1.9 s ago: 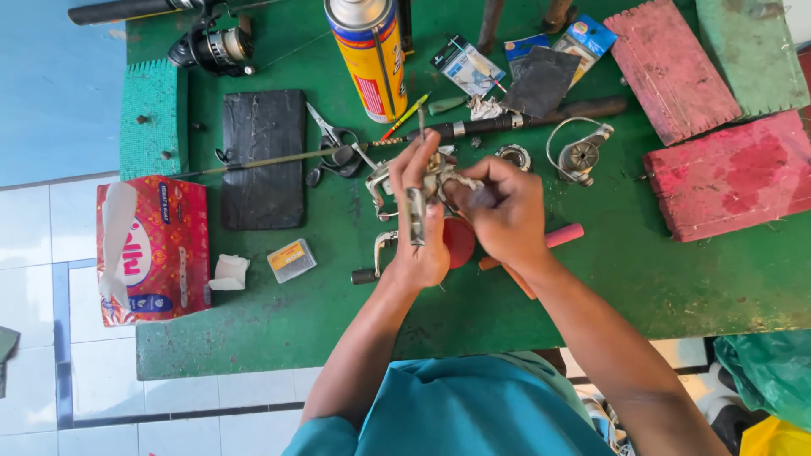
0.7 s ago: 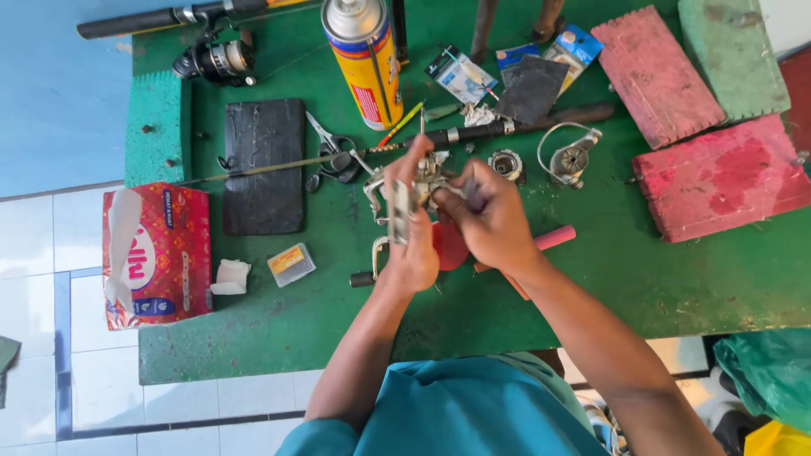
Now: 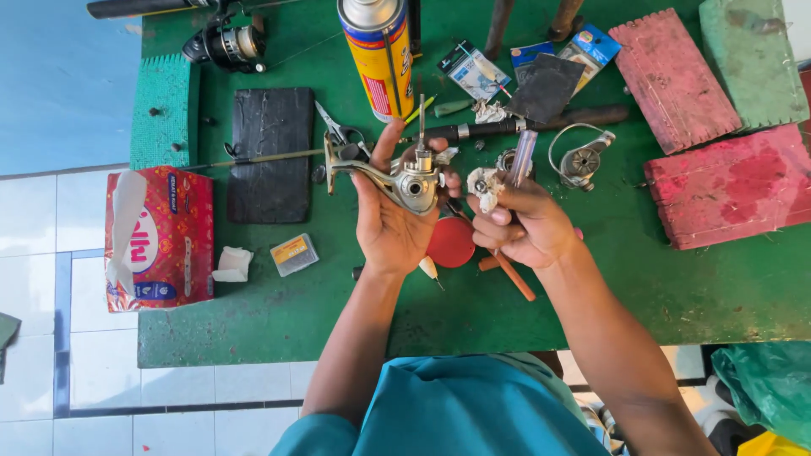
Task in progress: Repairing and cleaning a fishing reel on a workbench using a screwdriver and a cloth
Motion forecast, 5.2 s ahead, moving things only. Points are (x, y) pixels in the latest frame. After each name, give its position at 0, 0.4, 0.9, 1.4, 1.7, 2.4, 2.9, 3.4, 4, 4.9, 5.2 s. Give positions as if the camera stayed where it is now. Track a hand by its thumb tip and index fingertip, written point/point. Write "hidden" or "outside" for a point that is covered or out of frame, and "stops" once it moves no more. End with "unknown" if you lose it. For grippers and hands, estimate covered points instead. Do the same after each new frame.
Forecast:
silver fishing reel body: (412, 181) (413, 181) (411, 180) (410, 179) (409, 180) (327, 162) (368, 161) (254, 228) (218, 238) (301, 353) (441, 233)
purple-handled screwdriver: (520, 165) (516, 169) (518, 170) (541, 172) (537, 173) (496, 184) (458, 194) (471, 223) (431, 263) (479, 248) (559, 183)
small soiled tissue wad: (484, 187) (486, 199) (491, 202) (503, 188) (506, 186) (485, 158) (492, 161) stops
large clean white tissue: (125, 218) (125, 218) (125, 218) (125, 218) (125, 218) (125, 218) (125, 218) (125, 218) (156, 207) (325, 238) (515, 182)
left hand: (354, 177)/(394, 123) (356, 177)/(394, 123) (360, 167)/(395, 120) (362, 169)/(391, 117) (360, 170)/(395, 120) (308, 170)/(294, 123) (345, 157)/(352, 115) (287, 204)/(296, 180) (226, 253)/(186, 222) (307, 391)/(363, 215) (445, 226)/(492, 135)
right hand: (489, 190)/(488, 201) (484, 196)/(486, 213) (488, 195)/(477, 206) (503, 186)/(491, 168) (493, 191)/(490, 185) (479, 168)/(498, 155) (465, 171)/(470, 175) (464, 191)/(457, 179) (415, 239)/(403, 231) (453, 255)/(457, 151) (515, 183)/(530, 177)

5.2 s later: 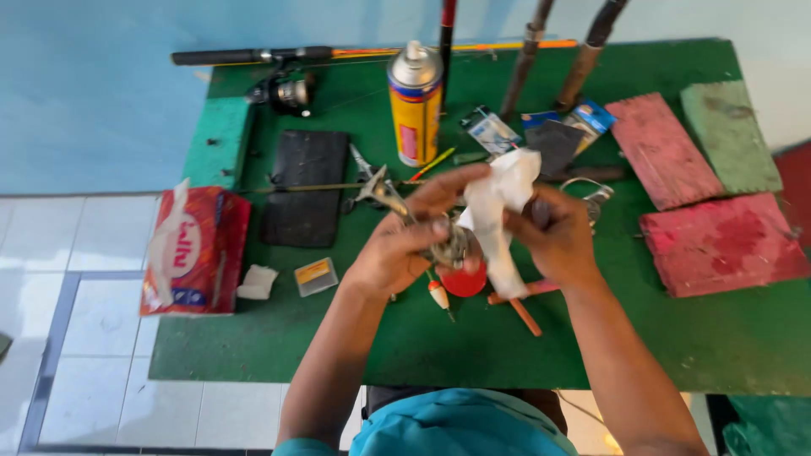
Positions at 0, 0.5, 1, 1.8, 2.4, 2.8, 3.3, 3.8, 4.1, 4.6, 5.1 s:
silver fishing reel body: (437, 236) (446, 207) (383, 197) (447, 232) (439, 200) (446, 214) (372, 200) (441, 206) (441, 201) (434, 196) (432, 212)
purple-handled screwdriver: (537, 214) (543, 201) (507, 219) hidden hidden hidden (487, 206) stops
large clean white tissue: (499, 205) (507, 203) (433, 168) (503, 190) (466, 239) (475, 246) (573, 196) (493, 204) (463, 212) (456, 211) (478, 214)
left hand: (441, 225)/(481, 164) (474, 225)/(474, 191) (377, 184)/(397, 151) (426, 196)/(487, 193) (455, 199)/(456, 167) (460, 206)/(483, 188) (364, 156)/(392, 137) (425, 179)/(453, 158) (437, 189)/(453, 158) (414, 194)/(426, 150) (385, 196)/(427, 149)
right hand: (502, 213)/(514, 209) (517, 203)/(527, 195) (499, 219)/(505, 210) (501, 217)/(516, 172) (473, 242)/(464, 218) (475, 227)/(469, 233) (599, 200)/(576, 184) (506, 215)/(534, 178) (459, 216)/(458, 212) (454, 238)/(450, 233) (495, 221)/(493, 209)

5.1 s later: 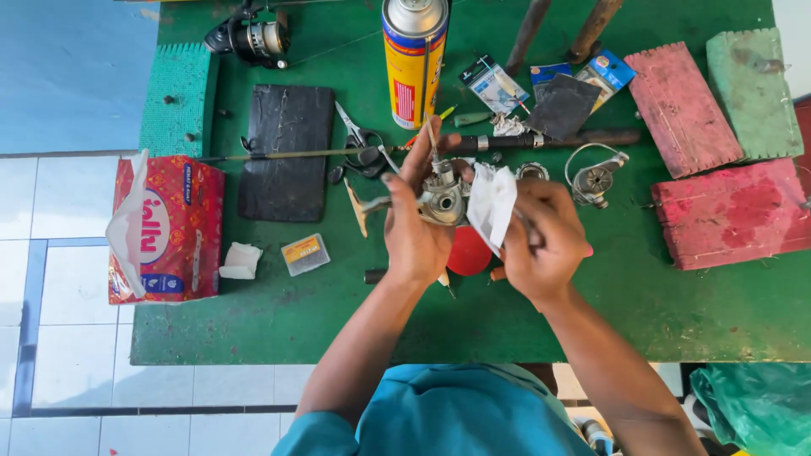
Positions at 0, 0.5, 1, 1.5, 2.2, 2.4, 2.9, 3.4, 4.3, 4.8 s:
silver fishing reel body: (437, 199) (437, 189) (433, 185) (438, 186) (451, 193) (438, 192) (442, 180) (443, 186) (444, 195) (425, 185)
large clean white tissue: (492, 203) (460, 200) (455, 205) (515, 182) (462, 212) (452, 230) (500, 197) (496, 197) (529, 211) (499, 179)
left hand: (384, 182)/(430, 125) (402, 181)/(420, 131) (391, 169)/(408, 125) (399, 160)/(422, 120) (418, 183)/(465, 136) (365, 174)/(435, 123) (496, 237)/(428, 108) (507, 208)/(448, 123) (486, 204)/(455, 134) (463, 181)/(428, 124)
right hand: (510, 210)/(507, 195) (467, 199)/(464, 198) (455, 222)/(449, 223) (518, 181)/(518, 163) (455, 222)/(459, 223) (451, 235)/(446, 231) (519, 210)/(514, 193) (514, 195)/(511, 205) (545, 194)/(523, 206) (578, 175)/(501, 183)

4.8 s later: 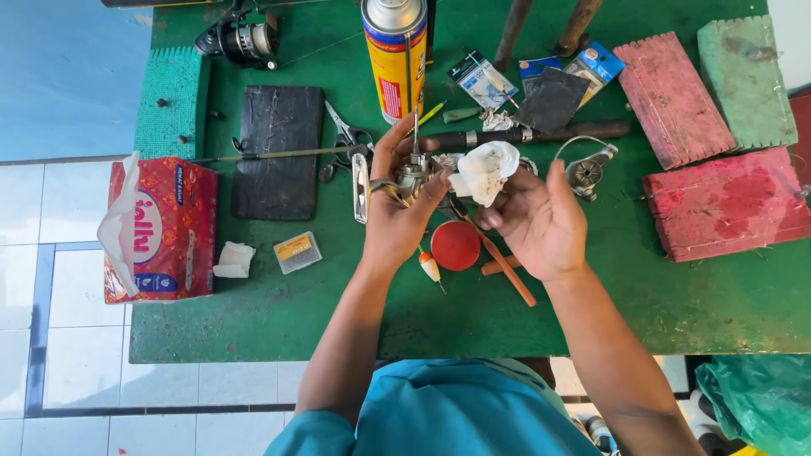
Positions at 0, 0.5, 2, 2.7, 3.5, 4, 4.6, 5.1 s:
silver fishing reel body: (411, 180) (430, 190) (425, 191) (436, 181) (442, 185) (420, 184) (431, 185) (434, 184)
large clean white tissue: (485, 171) (468, 191) (521, 159) (451, 185) (459, 184) (497, 162) (460, 189) (456, 187)
left hand: (449, 175)/(412, 118) (472, 189)/(442, 127) (359, 159)/(437, 117) (417, 187)/(448, 130) (437, 216)/(440, 124) (365, 164)/(423, 118) (410, 159)/(430, 127) (421, 161)/(442, 130)
right hand: (564, 164)/(487, 175) (473, 207)/(476, 184) (520, 184)/(539, 158) (448, 199)/(454, 208) (458, 207)/(463, 200) (509, 181)/(509, 166) (461, 203)/(463, 204) (468, 186)/(465, 182)

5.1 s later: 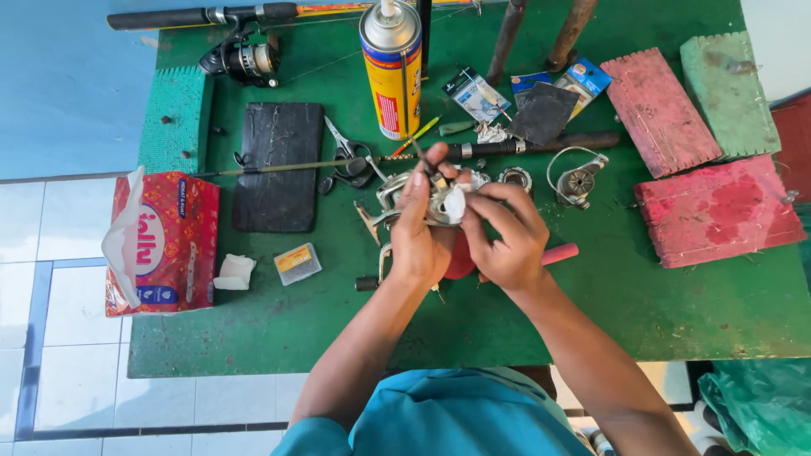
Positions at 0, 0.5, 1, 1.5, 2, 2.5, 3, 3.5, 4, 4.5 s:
silver fishing reel body: (433, 200) (436, 197) (434, 188) (435, 195) (436, 190) (433, 200) (449, 209) (457, 208) (454, 205) (449, 202)
large clean white tissue: (455, 203) (440, 222) (453, 199) (462, 199) (495, 183) (458, 215) (446, 233) (452, 229) (450, 229) (444, 228)
left hand: (421, 178)/(440, 148) (412, 173)/(431, 144) (418, 173)/(438, 139) (417, 175)/(442, 141) (396, 162)/(430, 127) (483, 230)/(428, 144) (478, 237)/(456, 173) (483, 220)/(465, 174) (469, 199)/(463, 171) (460, 192)/(453, 169)
right hand: (467, 202)/(464, 198) (436, 227)/(441, 236) (456, 205)/(457, 214) (468, 207)/(469, 202) (516, 187)/(515, 181) (471, 230)/(472, 209) (461, 231)/(447, 227) (466, 226)/(453, 225) (465, 224)/(453, 226) (460, 221)/(448, 219)

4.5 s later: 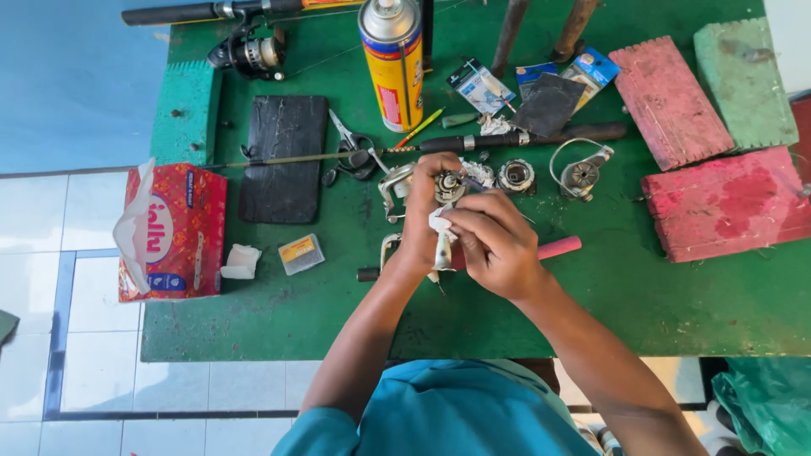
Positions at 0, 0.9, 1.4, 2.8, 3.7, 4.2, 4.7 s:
silver fishing reel body: (447, 199) (424, 184) (442, 201) (424, 170) (429, 201) (416, 191) (386, 183)
large clean white tissue: (440, 222) (486, 187) (448, 227) (469, 188) (480, 173) (423, 230) (469, 202)
left hand: (458, 189)/(451, 166) (466, 197)/(426, 134) (470, 228)/(447, 168) (432, 197)/(390, 134) (389, 169)/(438, 172) (366, 171)/(410, 164) (354, 158)/(374, 153)
right hand: (455, 215)/(443, 214) (496, 196)/(493, 183) (456, 221)/(451, 222) (481, 210)/(482, 182) (480, 182)/(484, 163) (428, 239)/(426, 235) (469, 205)/(468, 191)

